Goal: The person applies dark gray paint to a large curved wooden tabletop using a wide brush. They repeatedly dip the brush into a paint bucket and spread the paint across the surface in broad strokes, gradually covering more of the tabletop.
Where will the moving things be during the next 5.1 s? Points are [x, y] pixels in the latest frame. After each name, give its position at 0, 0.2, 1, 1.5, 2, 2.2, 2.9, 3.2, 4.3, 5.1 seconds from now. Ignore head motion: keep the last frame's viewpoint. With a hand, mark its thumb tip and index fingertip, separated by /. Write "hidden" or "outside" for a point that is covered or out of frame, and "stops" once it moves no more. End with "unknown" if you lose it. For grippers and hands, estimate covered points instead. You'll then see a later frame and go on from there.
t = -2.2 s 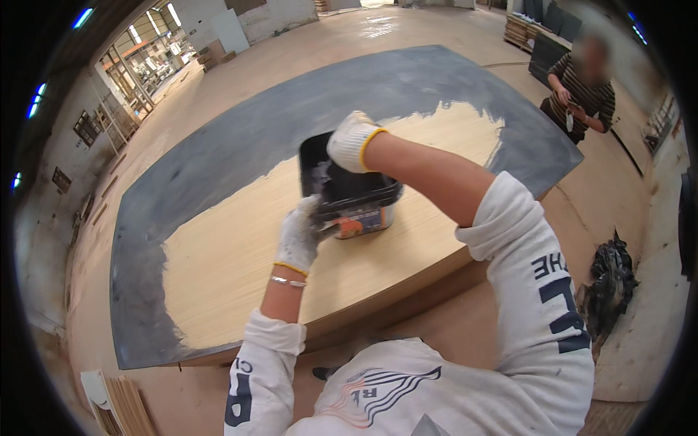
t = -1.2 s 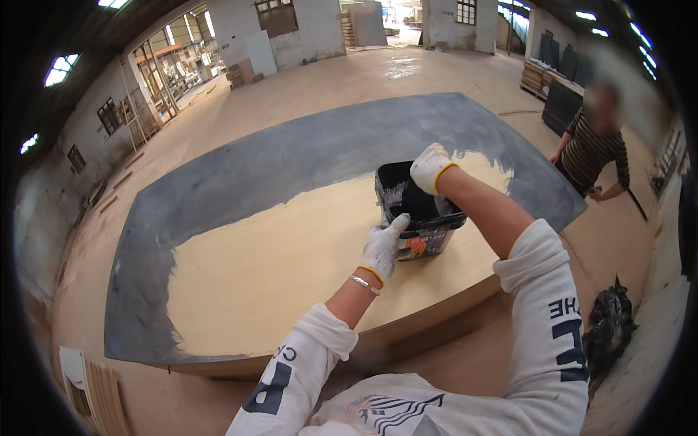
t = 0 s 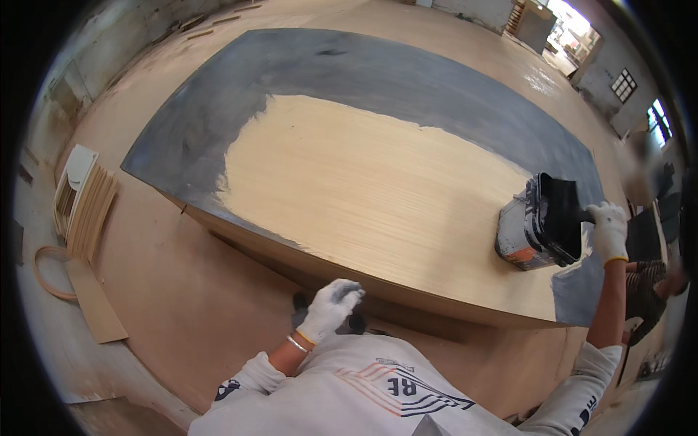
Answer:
wide dark paint brush: [565, 207] [578, 176] [383, 174] [316, 118] [441, 161] [350, 130] [352, 139] [326, 128] [344, 193] [266, 149]
left hand: [356, 294]/[359, 287] [320, 299]/[319, 294] [263, 360]/[267, 363] [259, 350]/[262, 349] [237, 323]/[240, 325] [235, 311]/[238, 314] [248, 310]/[251, 311] [245, 308]/[248, 311] [243, 305]/[245, 307] [239, 308]/[242, 310]
right hand: [599, 224]/[591, 211] [617, 200]/[610, 179] [405, 143]/[396, 151] [336, 118]/[340, 115] [445, 179]/[452, 180] [352, 142]/[359, 142] [362, 149]/[368, 152] [337, 135]/[344, 132] [356, 218]/[361, 204] [287, 149]/[287, 144]

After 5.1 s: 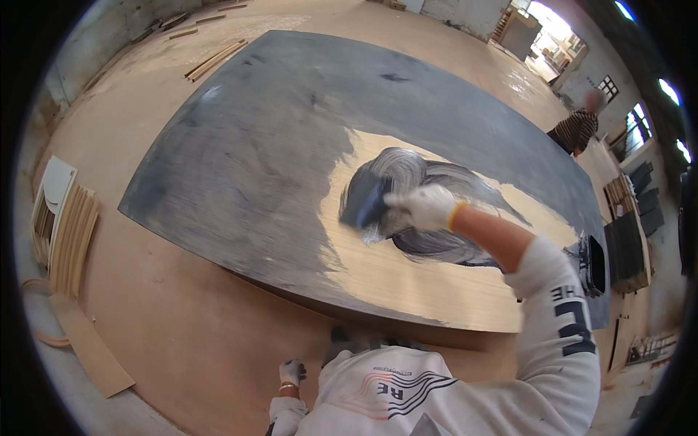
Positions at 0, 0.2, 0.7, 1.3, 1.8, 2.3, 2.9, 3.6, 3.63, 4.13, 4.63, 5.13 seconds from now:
wide dark paint brush: [369, 203] [414, 168] [436, 168] [369, 148] [376, 149] [368, 141] [373, 198] [351, 229] [357, 225] [342, 218] [348, 260] [393, 236]
left hand: [296, 359]/[300, 360] [303, 369]/[306, 371] [299, 359]/[303, 361] [307, 364]/[310, 367] [302, 366]/[305, 365] [310, 376]/[313, 377] [316, 378]/[318, 377] [332, 398]/[335, 397] [332, 399]/[335, 398] [338, 399]/[341, 400] [340, 403]/[341, 402] [347, 406]/[349, 405]
right hand: [405, 209]/[394, 198] [439, 184]/[430, 168] [448, 187]/[449, 182] [384, 158]/[387, 150] [403, 155]/[392, 146] [403, 143]/[383, 135] [417, 189]/[391, 187] [386, 212]/[363, 212] [388, 206]/[366, 203] [380, 218]/[360, 208] [383, 242]/[363, 237] [434, 231]/[415, 232]

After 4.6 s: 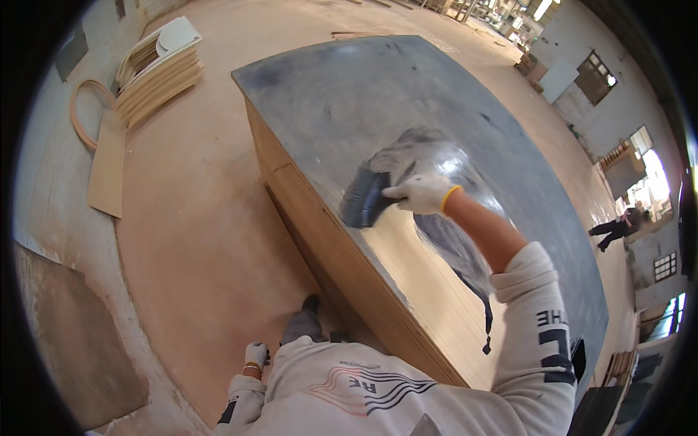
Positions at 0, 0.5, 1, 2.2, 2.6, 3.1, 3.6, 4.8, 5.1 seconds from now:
wide dark paint brush: [368, 197] [413, 207] [423, 226] [384, 235] [433, 277] [358, 194] [398, 237] [468, 302] [440, 290]
left hand: [265, 343]/[266, 344] [268, 351]/[270, 352] [265, 349]/[266, 349] [264, 377]/[265, 377] [267, 377]/[269, 377] [259, 344]/[259, 342] [265, 374]/[267, 376] [265, 322]/[266, 324] [276, 306]/[277, 307]
right hand: [403, 200]/[390, 190] [448, 224]/[432, 216] [455, 219]/[432, 216] [397, 220]/[397, 216] [452, 255]/[441, 260] [373, 183]/[370, 174] [412, 225]/[415, 221] [487, 301]/[477, 299] [478, 298]/[457, 285]

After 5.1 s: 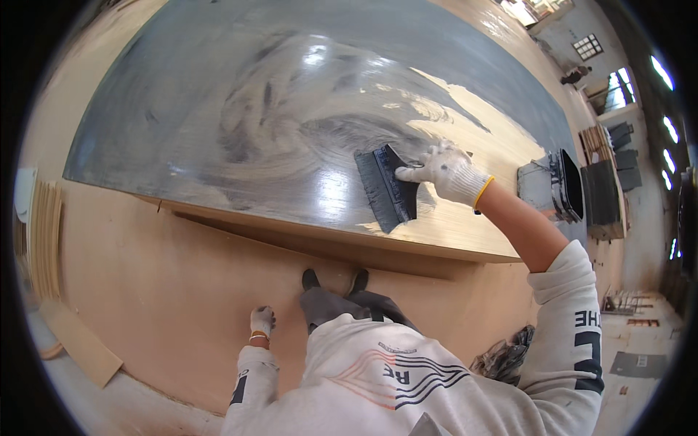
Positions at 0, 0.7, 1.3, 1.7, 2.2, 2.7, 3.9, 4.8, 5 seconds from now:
wide dark paint brush: [390, 186] [440, 179] [393, 141] [392, 102] [394, 82] [423, 82] [457, 99] [467, 113] [468, 104]
left hand: [269, 306]/[271, 306] [440, 227]/[431, 199] [380, 157]/[369, 146] [377, 113]/[368, 107] [375, 79]/[366, 79] [405, 74]/[395, 70] [447, 89]/[438, 86] [458, 102]/[448, 96] [460, 99]/[450, 94]
right hand: [437, 169]/[404, 169] [449, 201]/[434, 188] [508, 242]/[508, 228] [516, 244]/[524, 233] [517, 242]/[525, 232] stops

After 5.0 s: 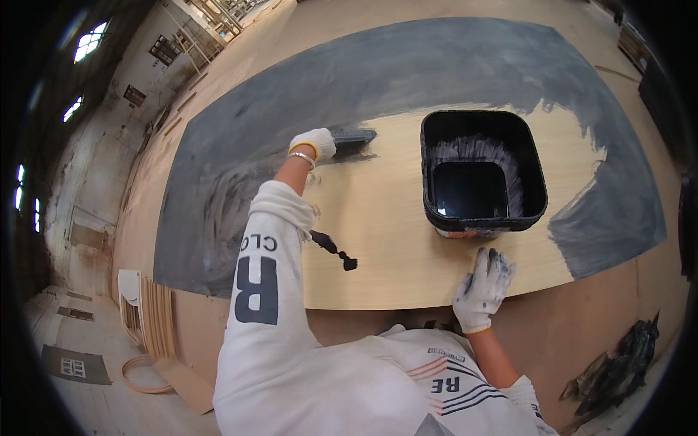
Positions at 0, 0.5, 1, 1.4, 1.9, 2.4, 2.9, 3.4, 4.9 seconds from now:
wide dark paint brush: [351, 141] [287, 180] [313, 183] [337, 213] [336, 262] [290, 262] [279, 245] [273, 209] [306, 180]
left hand: [329, 148]/[327, 147] [268, 195]/[270, 194] [287, 192]/[285, 191] [311, 232]/[313, 224] [307, 281]/[309, 272] [276, 283]/[278, 275] [264, 262]/[265, 258] [253, 223]/[256, 217] [287, 191]/[284, 191]

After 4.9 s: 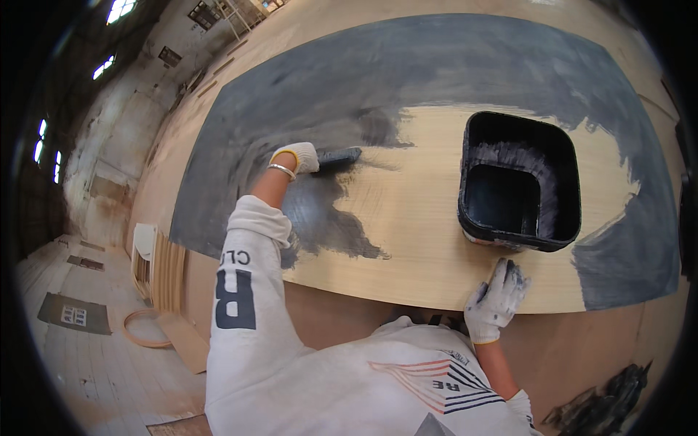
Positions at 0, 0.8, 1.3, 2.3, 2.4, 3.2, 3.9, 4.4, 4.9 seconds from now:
wide dark paint brush: [337, 159] [371, 147] [364, 167] [356, 212] [360, 217] [296, 238] [410, 245] [398, 219] [523, 168]
left hand: [316, 167]/[313, 166] [346, 152]/[341, 151] [333, 178]/[338, 174] [325, 210]/[325, 205] [325, 220]/[325, 215] [279, 256]/[280, 253] [403, 278]/[407, 278] [425, 312]/[432, 297] [453, 189]/[465, 193]
right hand: [487, 286]/[505, 259] [484, 285]/[502, 260] [485, 284]/[504, 259] [480, 287]/[494, 261] [480, 288]/[494, 261] [479, 288]/[490, 260] [429, 294]/[436, 274] [439, 270]/[437, 240] [553, 190]/[548, 174]

